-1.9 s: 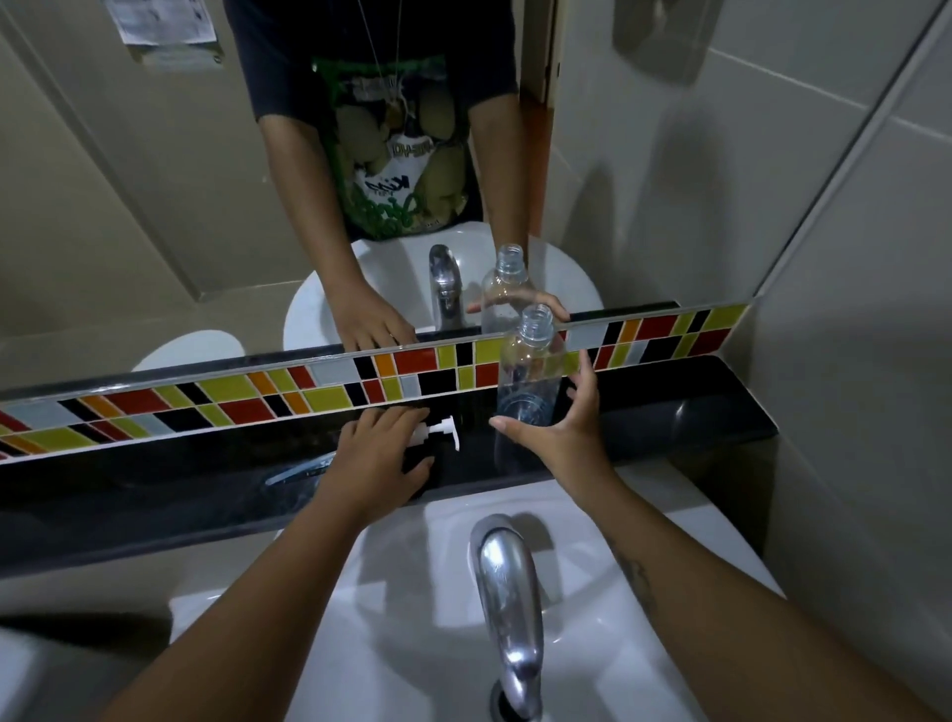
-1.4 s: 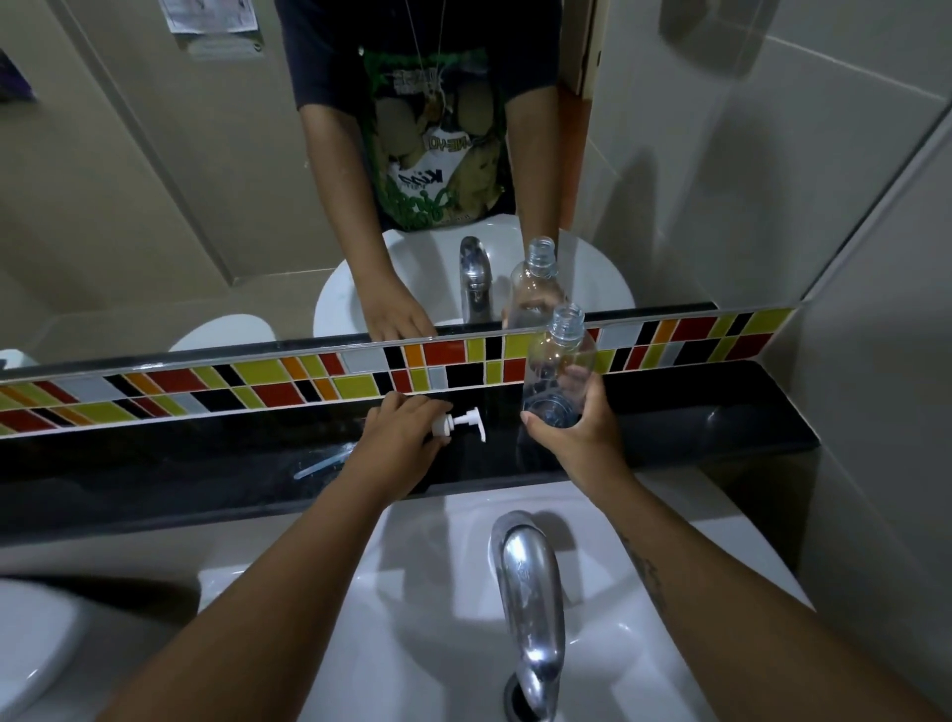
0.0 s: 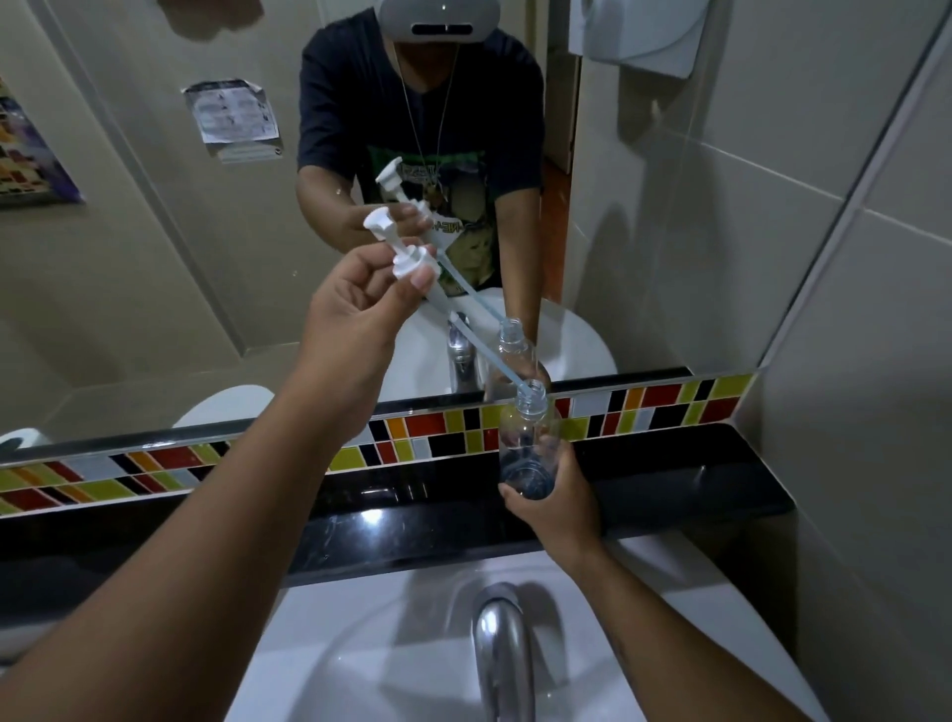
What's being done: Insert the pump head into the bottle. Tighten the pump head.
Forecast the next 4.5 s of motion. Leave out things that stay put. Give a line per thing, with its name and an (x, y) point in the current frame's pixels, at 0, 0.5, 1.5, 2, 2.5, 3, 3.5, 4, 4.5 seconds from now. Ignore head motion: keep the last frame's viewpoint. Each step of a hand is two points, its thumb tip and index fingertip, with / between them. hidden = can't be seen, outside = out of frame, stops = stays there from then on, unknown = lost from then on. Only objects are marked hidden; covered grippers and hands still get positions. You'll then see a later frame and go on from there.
white soap pump head with tube: (412, 263) (522, 319) (531, 383) stops
left hand: (423, 274)/(420, 253) (530, 338)/(528, 317) (539, 403)/(534, 381) (536, 454)/(501, 386) (547, 502)/(511, 421) (555, 485)/(523, 428) stops
right hand: (497, 490)/(535, 443) (497, 490)/(533, 444) (498, 488)/(534, 445) (503, 500)/(572, 429) (578, 448)/(599, 395) (519, 399)/(514, 362) (508, 405)/(526, 352) (514, 405)/(538, 362) (507, 402)/(541, 375)

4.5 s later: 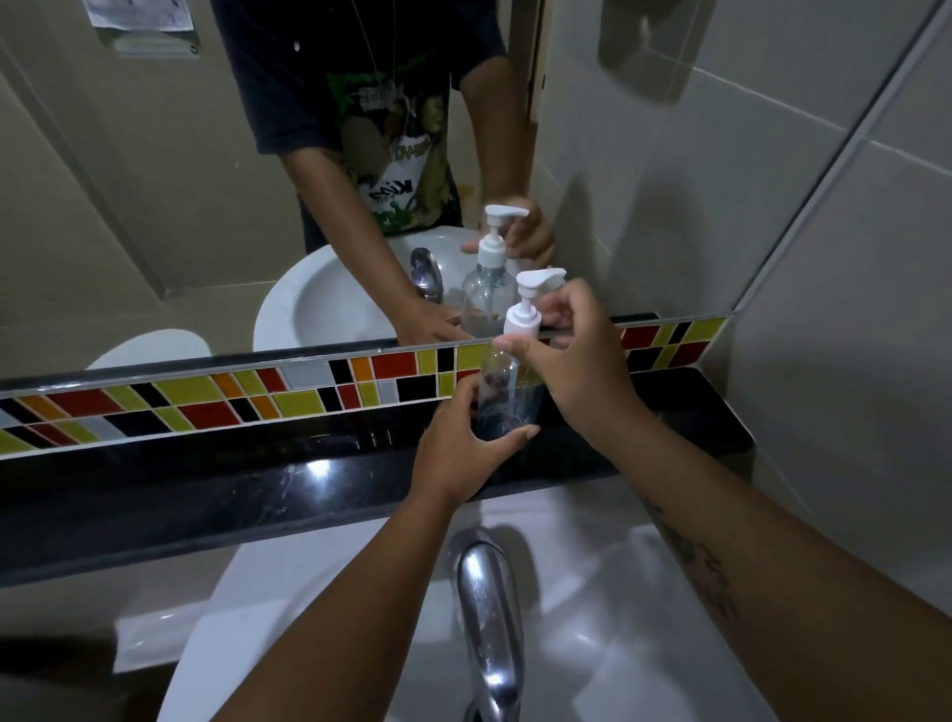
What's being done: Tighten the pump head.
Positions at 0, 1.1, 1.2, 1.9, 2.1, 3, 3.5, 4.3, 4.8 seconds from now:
white soap pump head with tube: (522, 319) (524, 320) (525, 321) (525, 321) (525, 321) (525, 321) (523, 320) (509, 327) (504, 329)
left hand: (539, 427)/(498, 377) (540, 425)/(501, 382) (541, 426)/(501, 380) (541, 424)/(500, 376) (541, 424)/(500, 376) (538, 423)/(497, 374) (537, 424)/(498, 375) (512, 446)/(488, 396) (523, 431)/(493, 376)
right hand: (495, 337)/(530, 309) (502, 340)/(517, 294) (515, 332)/(521, 298) (482, 339)/(527, 296) (511, 342)/(519, 297) (500, 335)/(511, 296) (500, 329)/(516, 307) (491, 347)/(529, 278) (505, 300)/(489, 277)

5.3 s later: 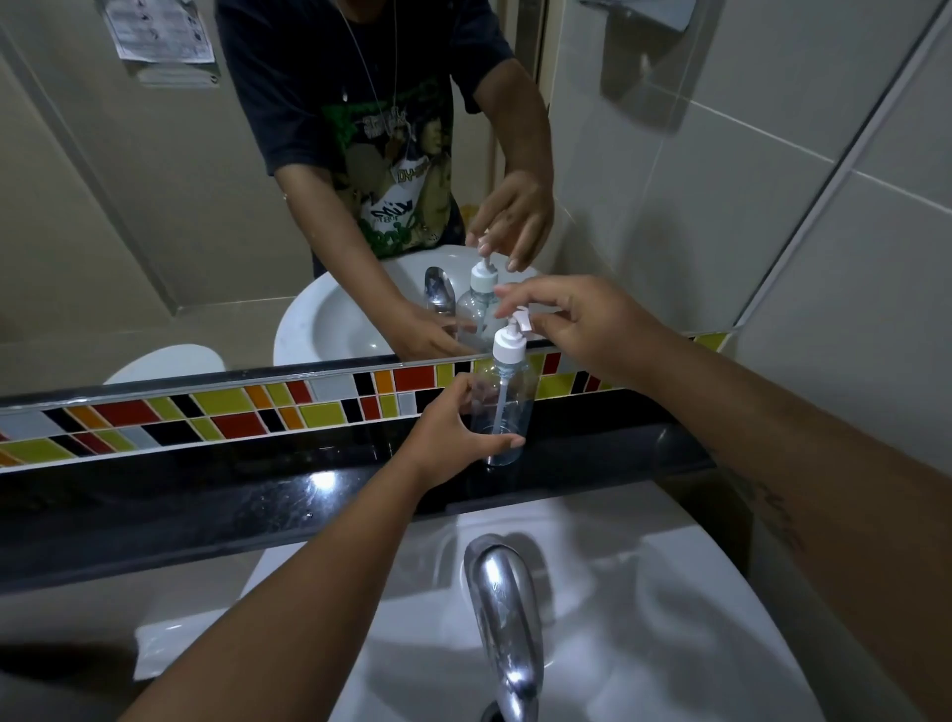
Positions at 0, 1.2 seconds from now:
white soap pump head with tube: (510, 342) (463, 332)
clear plastic soap bottle: (501, 409) (463, 400)
left hand: (516, 444)/(497, 393) (441, 442)/(431, 416)
right hand: (533, 317)/(496, 313) (468, 442)/(478, 407)

